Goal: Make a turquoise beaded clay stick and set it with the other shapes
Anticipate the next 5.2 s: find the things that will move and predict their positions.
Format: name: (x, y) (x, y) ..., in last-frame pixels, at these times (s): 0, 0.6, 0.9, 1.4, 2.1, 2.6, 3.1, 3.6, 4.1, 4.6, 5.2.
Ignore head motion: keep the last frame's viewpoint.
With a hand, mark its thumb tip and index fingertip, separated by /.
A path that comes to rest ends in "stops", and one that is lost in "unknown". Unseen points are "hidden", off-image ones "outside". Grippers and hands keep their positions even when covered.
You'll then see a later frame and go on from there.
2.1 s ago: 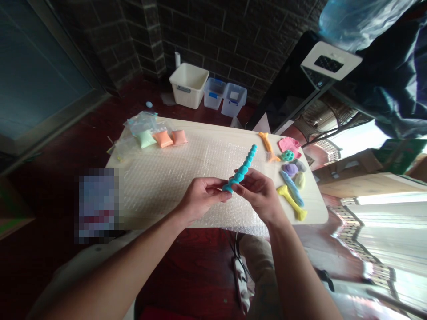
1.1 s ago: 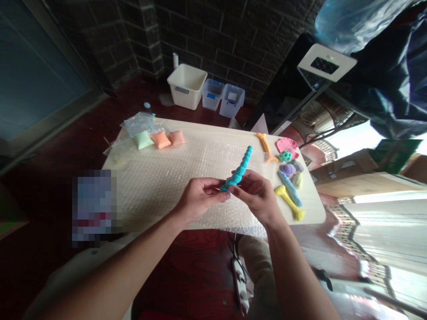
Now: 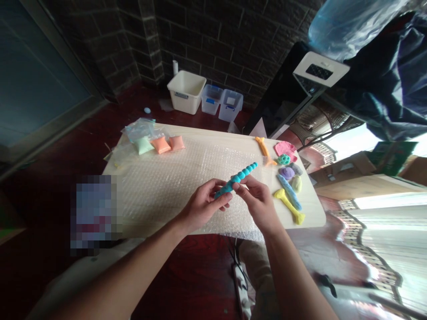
turquoise beaded clay stick: (236, 180) (233, 182) (234, 185) (233, 191) (236, 196) (248, 218) (268, 236) (274, 227) (271, 223) (264, 218) (260, 214)
left hand: (232, 194)/(230, 190) (232, 193)/(231, 193) (232, 195)/(230, 195) (231, 196)/(229, 204) (238, 201)/(233, 211) (249, 222)/(243, 229) (264, 219)/(274, 236) (279, 215)/(280, 223) (276, 213)/(275, 219) (271, 208)/(269, 214) (268, 206)/(267, 212)
right hand: (234, 185)/(233, 189) (236, 184)/(231, 178) (245, 175)/(243, 167) (236, 185)/(238, 174) (242, 198)/(241, 187) (253, 226)/(253, 215) (307, 212)/(286, 196) (306, 201)/(292, 195) (296, 196)/(284, 192) (290, 191)/(281, 191) (289, 189)/(279, 184)

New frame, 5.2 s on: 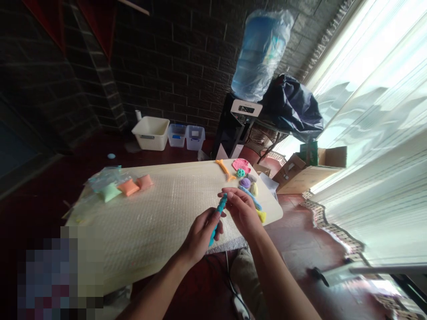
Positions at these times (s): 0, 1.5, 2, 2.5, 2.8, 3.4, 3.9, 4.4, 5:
turquoise beaded clay stick: (217, 219) (217, 218) (216, 217) (217, 216) (220, 213) (219, 212) (220, 210) (222, 208) (223, 207)
right hand: (228, 193)/(224, 192) (222, 203)/(221, 195) (219, 208)/(217, 200) (221, 203)/(220, 198) (225, 200)/(224, 195) (224, 205)/(222, 199) (223, 208)/(220, 198) (225, 206)/(224, 198) (223, 212)/(220, 201)

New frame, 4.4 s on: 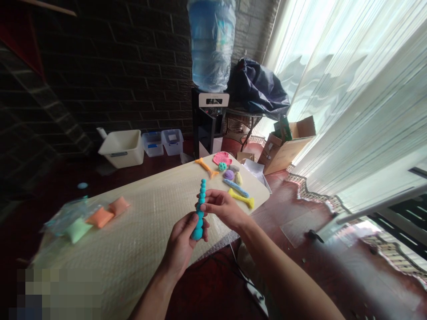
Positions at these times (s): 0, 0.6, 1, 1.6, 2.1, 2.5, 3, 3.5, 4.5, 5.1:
turquoise beaded clay stick: (200, 212) (202, 209) (206, 202) (203, 204) (202, 206) (206, 198) (203, 200) (205, 196) (207, 199) (207, 200)
right hand: (201, 209)/(201, 200) (200, 215)/(197, 205) (202, 210)/(200, 198) (202, 213)/(200, 200) (202, 214)/(199, 203) (206, 205)/(204, 194) (204, 212)/(201, 197) (203, 211)/(199, 196) (205, 209)/(203, 192) (205, 206)/(209, 177)

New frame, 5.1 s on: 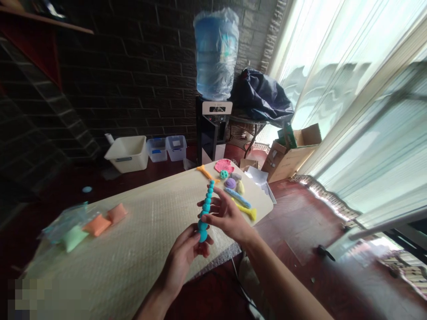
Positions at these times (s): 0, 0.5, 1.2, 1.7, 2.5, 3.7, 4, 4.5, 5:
turquoise beaded clay stick: (206, 212) (203, 216) (175, 235) (169, 237) (177, 236) (183, 230) (183, 229) (193, 231) (186, 240)
left hand: (201, 231)/(207, 230) (195, 226)/(201, 224) (176, 222)/(184, 218) (176, 226)/(178, 224) (183, 225)/(183, 223) (190, 227)/(182, 225) (189, 226)/(182, 224) (196, 222)/(198, 225) (195, 232)/(188, 230)
right hand: (202, 219)/(208, 187) (199, 224)/(209, 184) (170, 245)/(180, 195) (170, 225)/(177, 197) (185, 212)/(188, 194) (196, 204)/(197, 195) (200, 202)/(198, 196) (206, 195)/(204, 191) (189, 209)/(191, 206)

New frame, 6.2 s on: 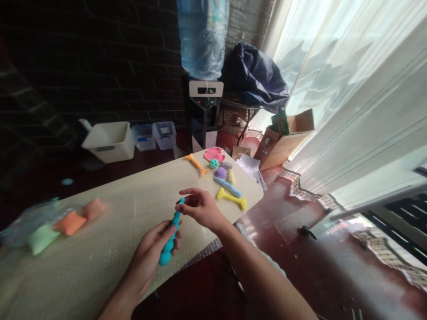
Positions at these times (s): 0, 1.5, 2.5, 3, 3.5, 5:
turquoise beaded clay stick: (172, 233) (171, 235) (170, 236) (162, 239) (163, 231) (155, 231)
left hand: (178, 226)/(178, 227) (177, 227)/(176, 226) (177, 227)/(178, 234) (167, 228)/(172, 238) (165, 235)/(172, 236) (166, 238)/(167, 234)
right hand: (172, 210)/(176, 196) (175, 216)/(176, 203) (173, 225)/(173, 205) (165, 228)/(165, 207) (165, 224)/(164, 202) (157, 245)/(159, 224)

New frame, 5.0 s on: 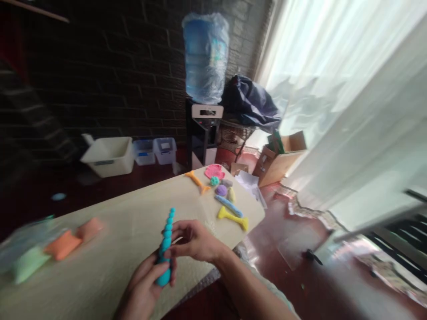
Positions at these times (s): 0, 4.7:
right hand: (169, 264)/(169, 241) (163, 257)/(159, 232)

